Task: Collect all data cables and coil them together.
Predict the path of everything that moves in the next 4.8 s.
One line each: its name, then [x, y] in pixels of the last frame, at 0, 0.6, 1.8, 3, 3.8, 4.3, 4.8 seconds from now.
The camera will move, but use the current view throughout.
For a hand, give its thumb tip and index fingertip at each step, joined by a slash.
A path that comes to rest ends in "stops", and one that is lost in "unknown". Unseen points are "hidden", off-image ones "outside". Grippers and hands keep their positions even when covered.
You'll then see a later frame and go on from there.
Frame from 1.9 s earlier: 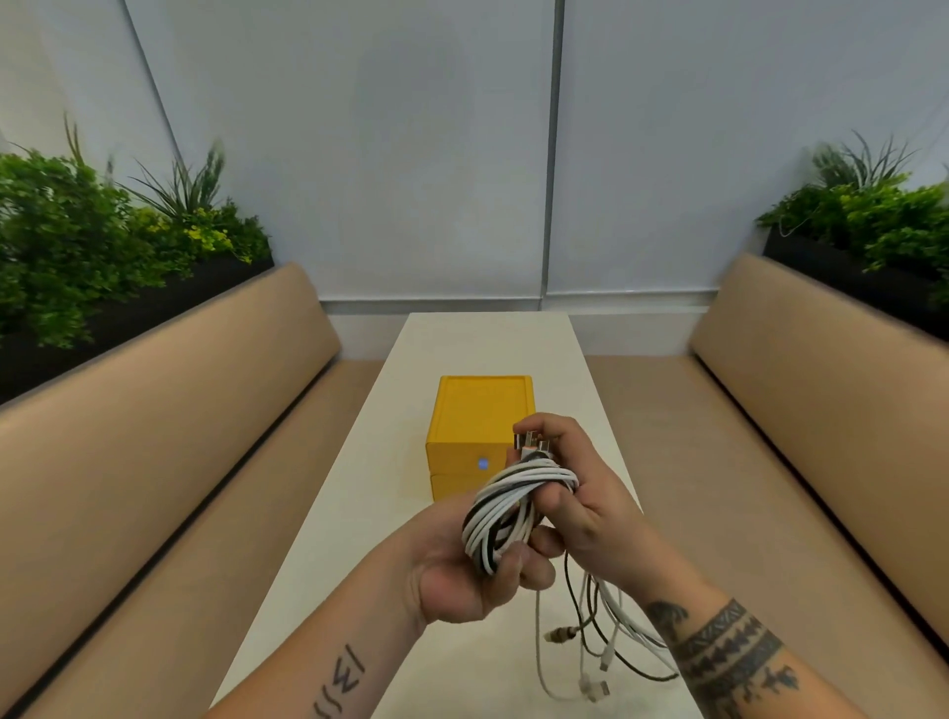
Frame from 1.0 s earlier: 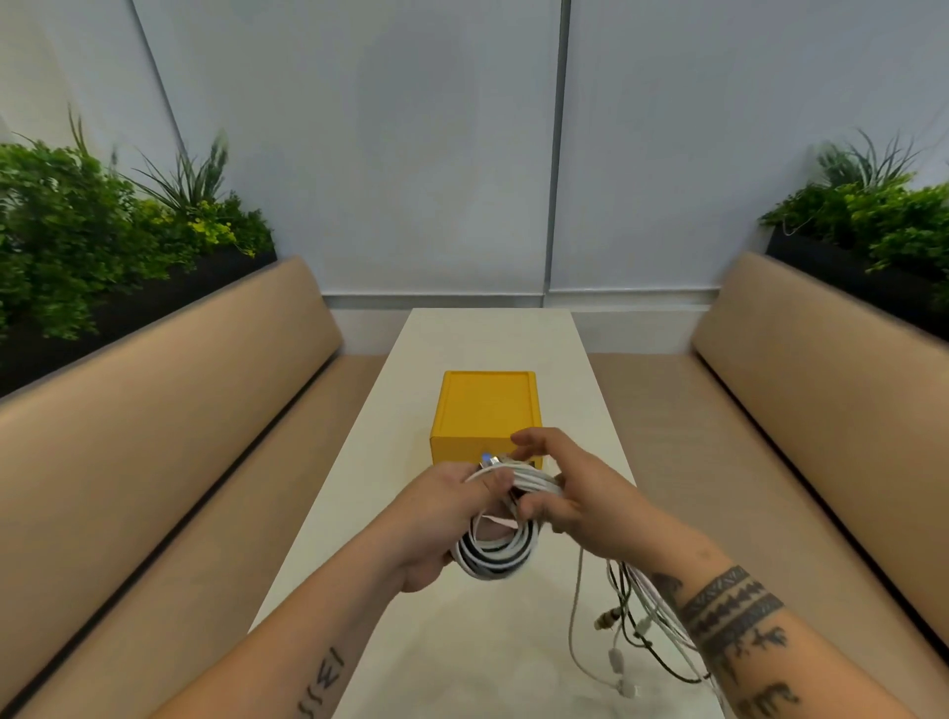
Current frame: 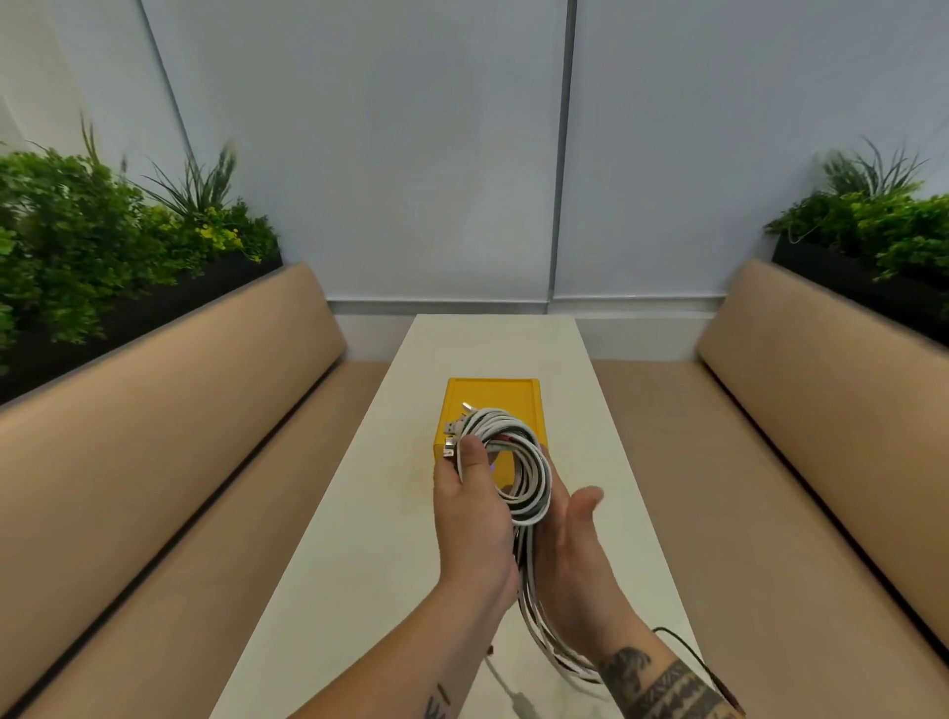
bundle of white and black data cables: [504, 464] [523, 476] [498, 470] [491, 526] [530, 492] [520, 525] [520, 507]
left hand: [471, 434]/[482, 426] [460, 433]/[452, 426] [488, 393]/[488, 425] [527, 462]/[529, 472] [511, 429]/[526, 442] [526, 432]/[553, 482] [542, 423]/[538, 435]
right hand: [570, 466]/[516, 441] [541, 455]/[528, 433] [546, 442]/[515, 420] [512, 515]/[519, 439] [578, 461]/[550, 439] [525, 440]/[510, 454] [558, 424]/[532, 404]

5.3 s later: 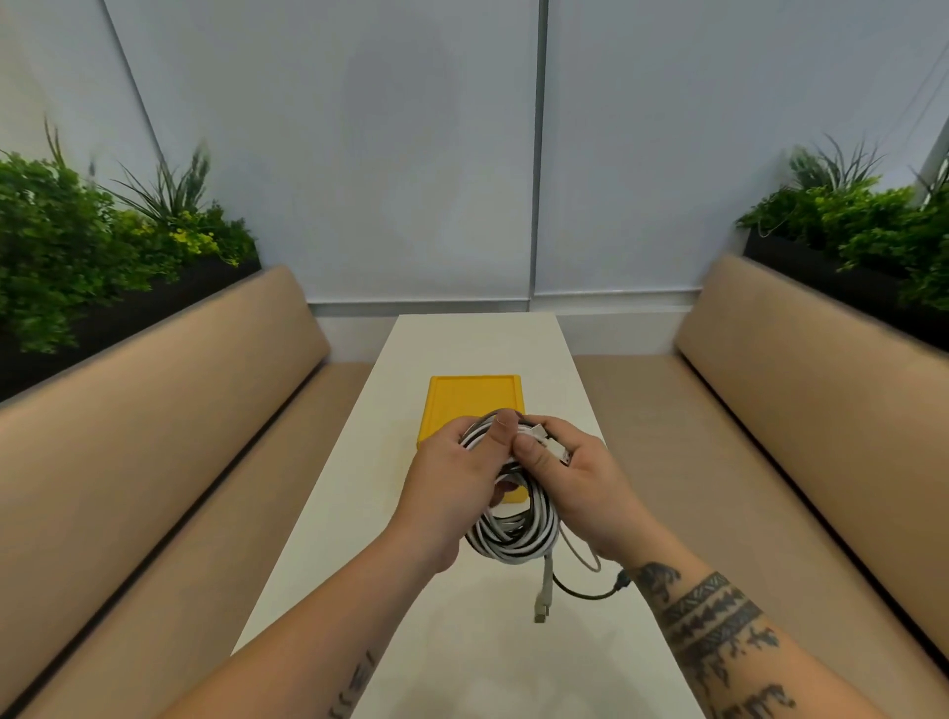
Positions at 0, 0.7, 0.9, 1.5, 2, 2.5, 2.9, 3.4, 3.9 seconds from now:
bundle of white and black data cables: [509, 494] [520, 513] [512, 507] [478, 445] [501, 472] [512, 491] [505, 493] [492, 496] [479, 491]
left hand: [516, 406]/[516, 425] [533, 523]/[522, 406] [524, 501]/[522, 438] [479, 433]/[470, 413] [501, 457]/[486, 442] [514, 479]/[501, 463] [507, 482]/[491, 463] [495, 479]/[481, 463] [483, 473]/[468, 461]
right hand: [513, 431]/[500, 423] [517, 452]/[496, 446] [501, 453]/[486, 441] [534, 443]/[502, 440] [545, 473]/[543, 452] [553, 479]/[544, 455] [537, 499]/[527, 472] [523, 532]/[494, 494] [552, 501]/[536, 499]

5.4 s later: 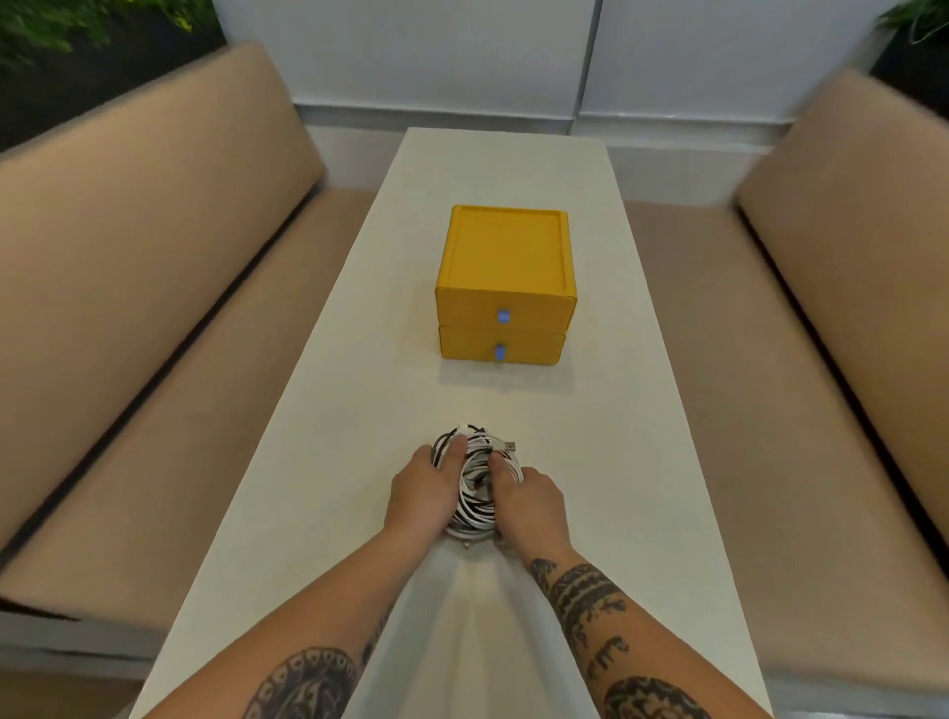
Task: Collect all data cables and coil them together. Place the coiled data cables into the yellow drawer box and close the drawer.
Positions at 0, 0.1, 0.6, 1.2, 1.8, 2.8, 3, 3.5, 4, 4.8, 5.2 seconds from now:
yellow top drawer with blue knob: [506, 311] [506, 311] [506, 311] [506, 311] [506, 311] [506, 311] [502, 248] [506, 272] [511, 278] [509, 318] [508, 337]
left hand: [460, 432]/[449, 468] [462, 432]/[452, 469] [457, 442]/[462, 428] [464, 440]/[468, 425] [455, 435]/[457, 419] [504, 281]/[500, 260] stops
right hand: [501, 452]/[502, 483] [502, 452]/[503, 487] [502, 461]/[511, 428] [486, 459]/[502, 425] [496, 452]/[507, 422] [513, 305]/[504, 322] [505, 301]/[491, 328] [498, 321]/[484, 339] [524, 295]/[532, 305] [532, 344]/[522, 347] [536, 365]/[522, 364]

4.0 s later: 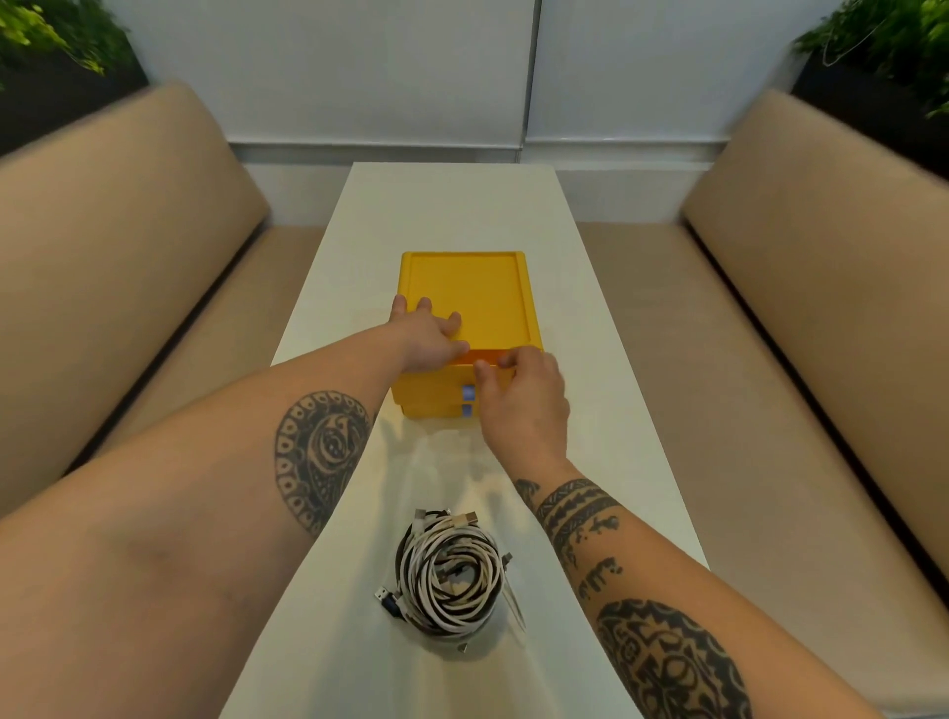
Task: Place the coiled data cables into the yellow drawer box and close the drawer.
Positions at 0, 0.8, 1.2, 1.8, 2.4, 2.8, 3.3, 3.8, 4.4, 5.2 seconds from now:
bundle of white and black data cables: [449, 577] [449, 577] [449, 577] [449, 577] [449, 577] [449, 577] [444, 572] [443, 580] [370, 587] [479, 399]
yellow top drawer with blue knob: [466, 378] [468, 395] [468, 413] [475, 421] [475, 432] stops
left hand: [467, 340]/[454, 310] [465, 342]/[455, 311] [465, 342]/[453, 310] [470, 342]/[456, 311] [298, 406]/[314, 395] [372, 531]/[377, 574] [425, 533]/[404, 553] [416, 562]/[421, 548] [345, 561]/[331, 548] [452, 358]/[447, 369]
right hand: [486, 358]/[495, 366] [499, 409]/[489, 410] [505, 435]/[491, 431] [510, 447]/[499, 421] [629, 478]/[627, 459] [509, 534]/[539, 536] [449, 532]/[488, 544] [439, 543]/[462, 553] [382, 528]/[391, 529] [490, 352]/[478, 372]

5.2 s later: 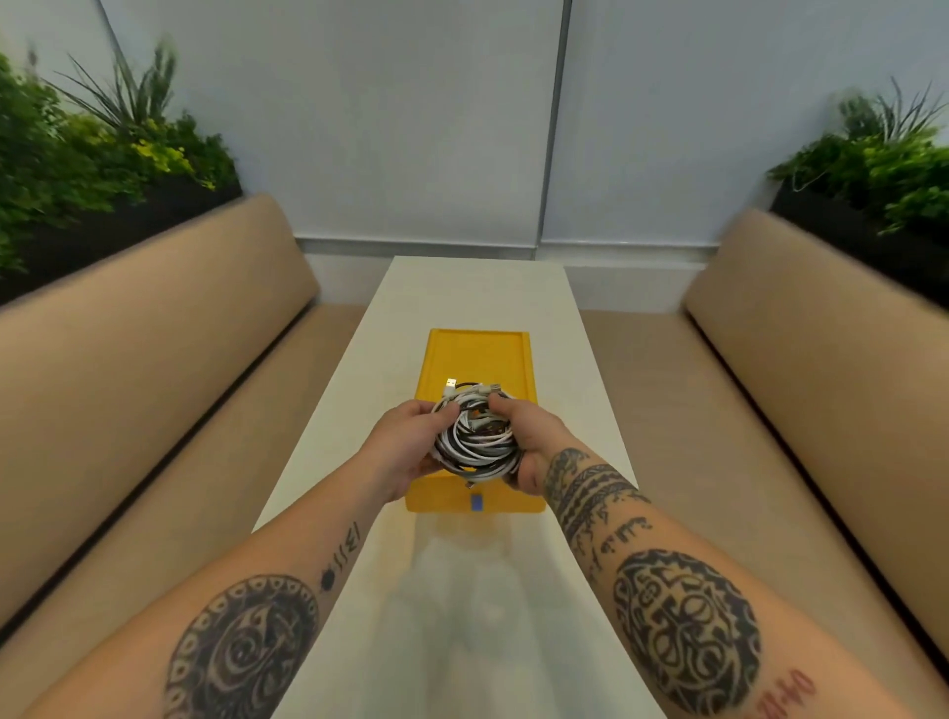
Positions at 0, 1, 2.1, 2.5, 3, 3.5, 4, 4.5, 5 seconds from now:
bundle of white and black data cables: [476, 434] [459, 433] [458, 429] [456, 419] [441, 388] stops
yellow top drawer with blue knob: [476, 485] [476, 485] [476, 485] [476, 485] [463, 460] [462, 447] [461, 431] [468, 423] [470, 423]
left hand: [459, 405]/[455, 415] [445, 392]/[446, 386] [447, 392]/[445, 386] [447, 387]/[443, 387] [441, 376]/[429, 356] [440, 379]/[430, 361] [440, 378]/[429, 361] [439, 376]/[422, 354] [431, 432]/[439, 388]
right hand: [488, 402]/[479, 418] [471, 422]/[473, 436] [444, 442]/[498, 416] [475, 416]/[509, 405] [473, 500]/[488, 412] [471, 475]/[505, 391] [468, 451]/[505, 412] [493, 439]/[502, 398] [503, 423]/[504, 392]

